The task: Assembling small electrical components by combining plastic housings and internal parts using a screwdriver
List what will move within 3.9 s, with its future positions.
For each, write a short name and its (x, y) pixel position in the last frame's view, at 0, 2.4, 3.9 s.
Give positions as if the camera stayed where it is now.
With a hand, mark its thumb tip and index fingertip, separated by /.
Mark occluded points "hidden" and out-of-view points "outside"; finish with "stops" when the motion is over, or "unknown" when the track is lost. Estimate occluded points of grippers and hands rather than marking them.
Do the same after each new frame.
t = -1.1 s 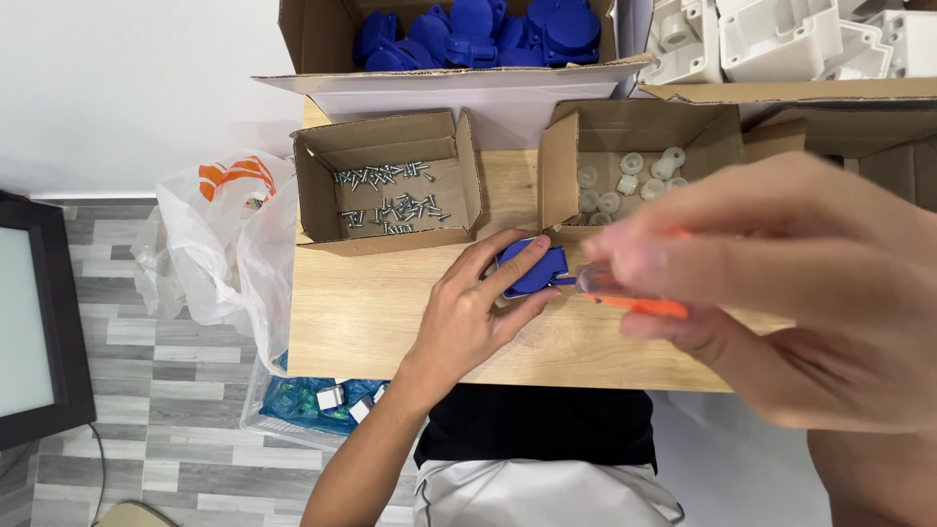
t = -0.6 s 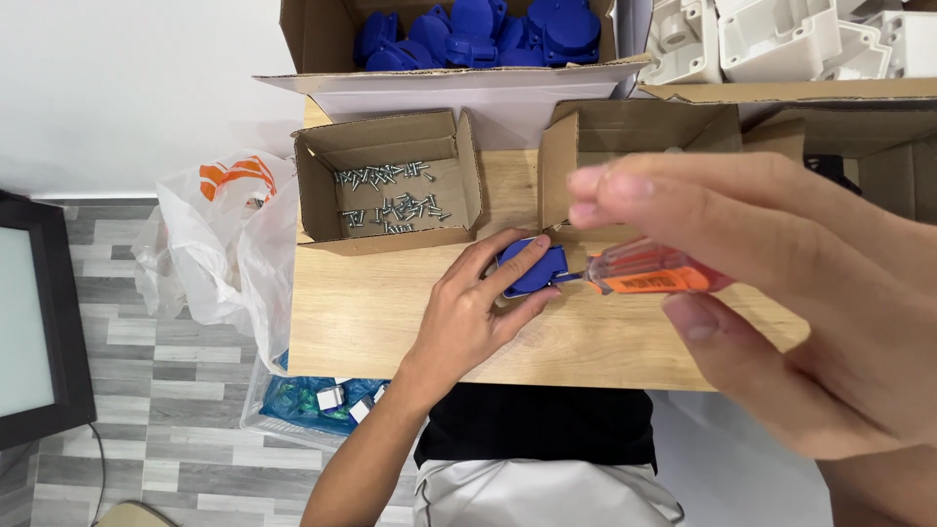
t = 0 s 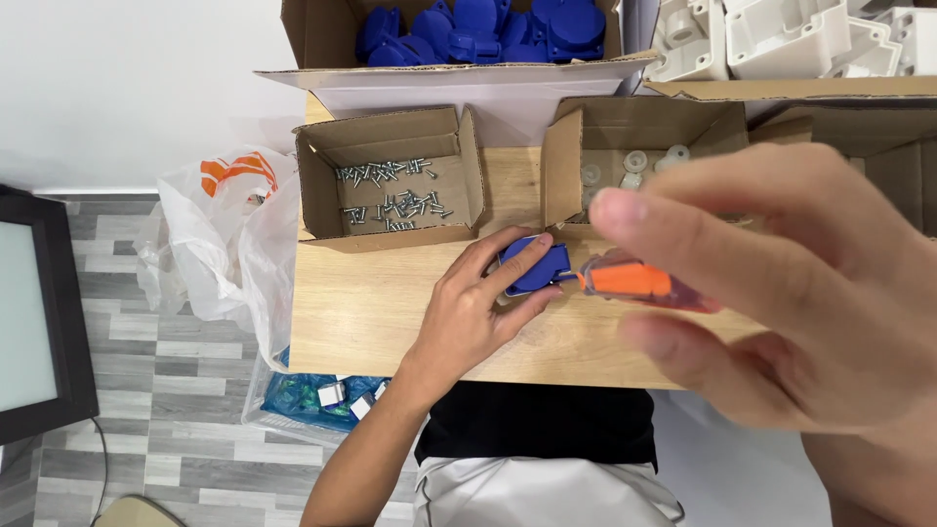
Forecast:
right hand: (655, 317)/(629, 211) (599, 357)/(662, 215) (574, 320)/(633, 215)

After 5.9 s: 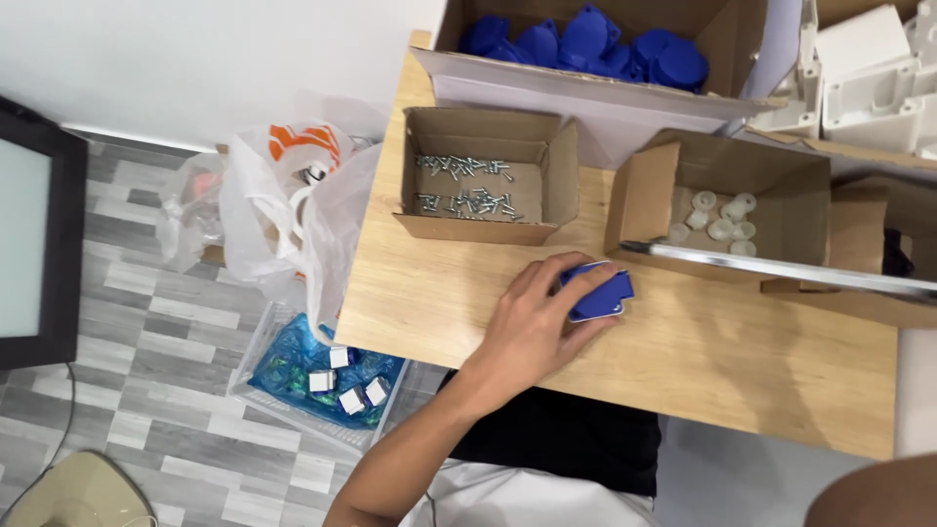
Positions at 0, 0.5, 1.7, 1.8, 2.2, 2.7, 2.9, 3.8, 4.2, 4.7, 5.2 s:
orange-handled screwdriver: (762, 242) (771, 226) (748, 221) (770, 255) (735, 343) (724, 356) (728, 363) (720, 410) (704, 419) (622, 393) (535, 417)
white socket housing with blue cover: (596, 291) (579, 320) stops
small silver screw: hidden hidden hidden hidden (556, 318) (551, 337) (545, 342) (516, 367) (508, 378) hidden hidden
left hand: (613, 317)/(614, 269) (598, 346)/(585, 286) (582, 354)/(550, 280) (551, 346)/(534, 288) (545, 339)/(546, 301) (556, 343)/(552, 328) (550, 348)/(543, 334) (520, 371)/(518, 360) (510, 380)/(510, 372) (557, 436)/(543, 358) (544, 439)/(541, 377)

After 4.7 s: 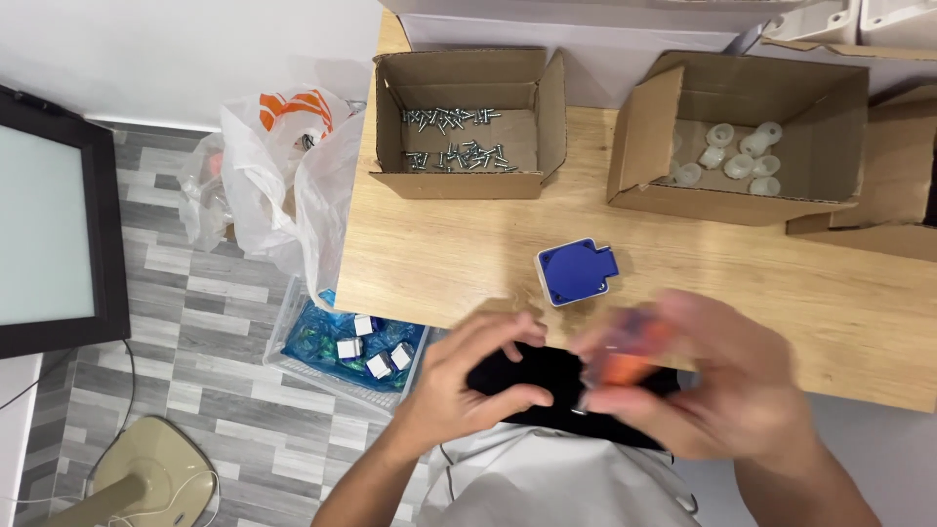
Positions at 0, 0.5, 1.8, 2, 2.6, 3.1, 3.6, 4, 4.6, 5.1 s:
orange-handled screwdriver: (622, 356) (527, 385) (451, 321) (502, 323) (543, 293) (572, 312) (564, 318) (575, 314) (568, 298) (555, 318)
small silver screw: hidden hidden (622, 286) (643, 287) (665, 278) (662, 276) (657, 273) (673, 271) (667, 271) (653, 278)
left hand: (552, 402)/(532, 323) (530, 408)/(524, 344) (417, 383)/(336, 314) (473, 387)/(422, 323) (496, 386)/(464, 267) (505, 375)/(510, 361) (505, 398)/(504, 347) (493, 390)/(524, 312) (475, 332)/(517, 306) (514, 396)/(503, 343)
right hand: (597, 407)/(587, 348) (518, 429)/(556, 380) (575, 309)/(590, 259) stops

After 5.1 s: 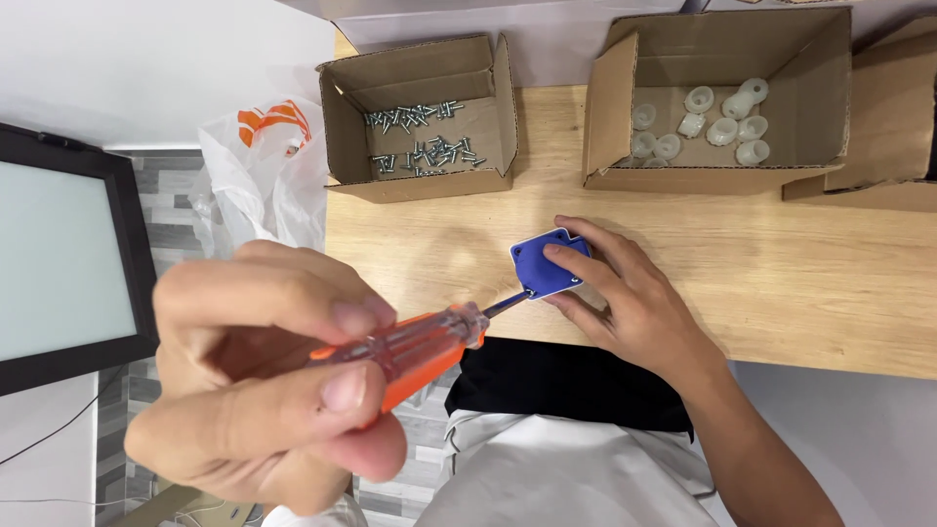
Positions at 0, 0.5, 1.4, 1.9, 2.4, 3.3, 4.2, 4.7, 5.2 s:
orange-handled screwdriver: (425, 346) (476, 352) (474, 387) (488, 371) (495, 376) (509, 375) (467, 355) (472, 332) (500, 337)
left hand: (377, 434)/(360, 380) (426, 421)/(506, 397) (483, 423)/(539, 446) (520, 448)/(500, 461) outside/(504, 454) (453, 484)/(509, 415) (452, 349)/(492, 412) (487, 341)/(486, 369) (504, 421)/(508, 366)

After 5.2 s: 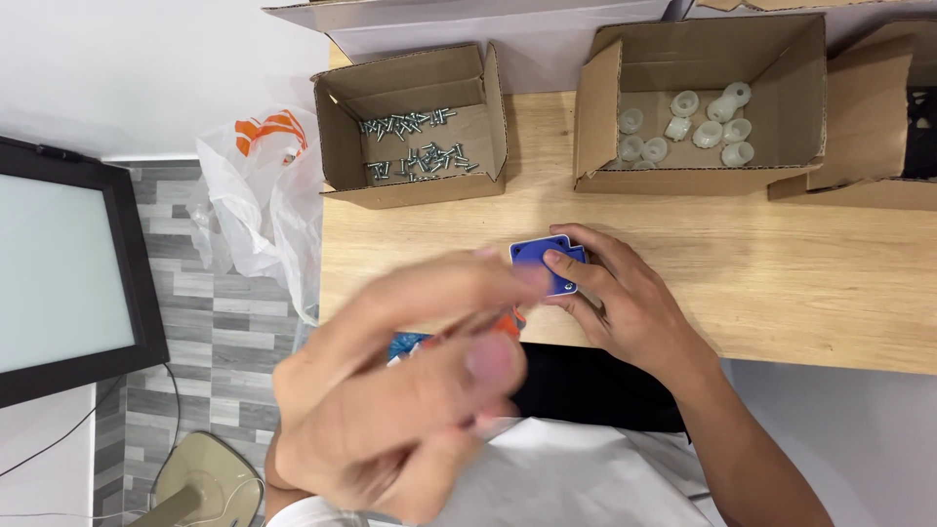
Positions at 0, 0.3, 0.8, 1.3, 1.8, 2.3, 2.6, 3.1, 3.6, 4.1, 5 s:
orange-handled screwdriver: (483, 328) (476, 333) (478, 350) (486, 335) (476, 314) (482, 313) (483, 314) (478, 364) (492, 341) (470, 318) (501, 346)
left hand: (489, 409)/(490, 355) (562, 389)/(485, 350) (487, 359)/(515, 382) (574, 384)/(507, 355) (479, 316)/(509, 346) (574, 351)/(509, 318) (552, 365)/(489, 327) (457, 311)/(488, 296) (575, 408)/(486, 348) (437, 348)/(518, 337) (503, 362)/(565, 366)

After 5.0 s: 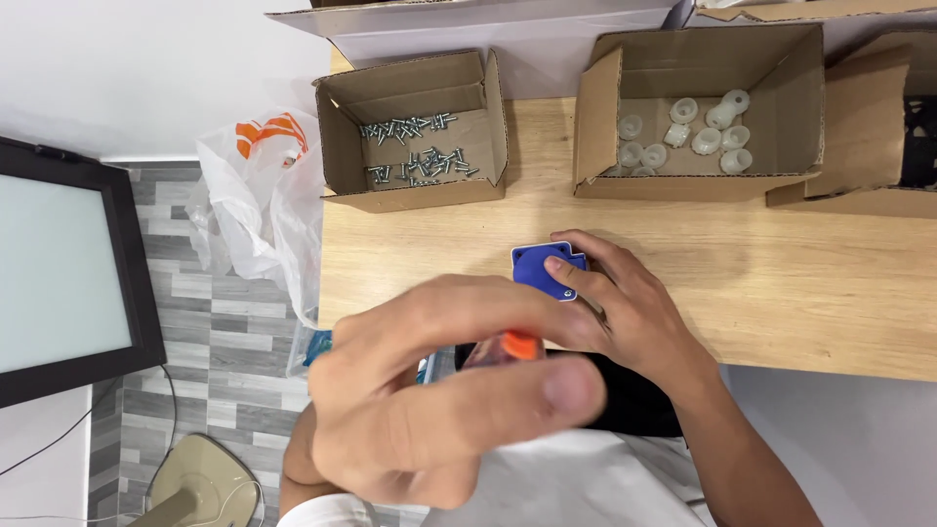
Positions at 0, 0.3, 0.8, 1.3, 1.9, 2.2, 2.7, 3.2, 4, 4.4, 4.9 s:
orange-handled screwdriver: (505, 351) (500, 386) (497, 368) (492, 386) (477, 374) (488, 387) (485, 362) (490, 383) (496, 314) (499, 322) (479, 363)
white socket housing with blue cover: (548, 271) (550, 290) (549, 273) (544, 261) (546, 273) (545, 260) (552, 273) (542, 262) (543, 272) (544, 273) (550, 254)
left hand: (506, 367)/(569, 371) (507, 362)/(543, 327) (512, 299)/(511, 287) (494, 348)/(528, 329) (508, 359)/(502, 297) (446, 312)/(539, 326) (568, 393)/(504, 273) (487, 382)/(536, 305) (602, 402)/(533, 316) (582, 369)/(529, 331) (446, 297)/(533, 313)

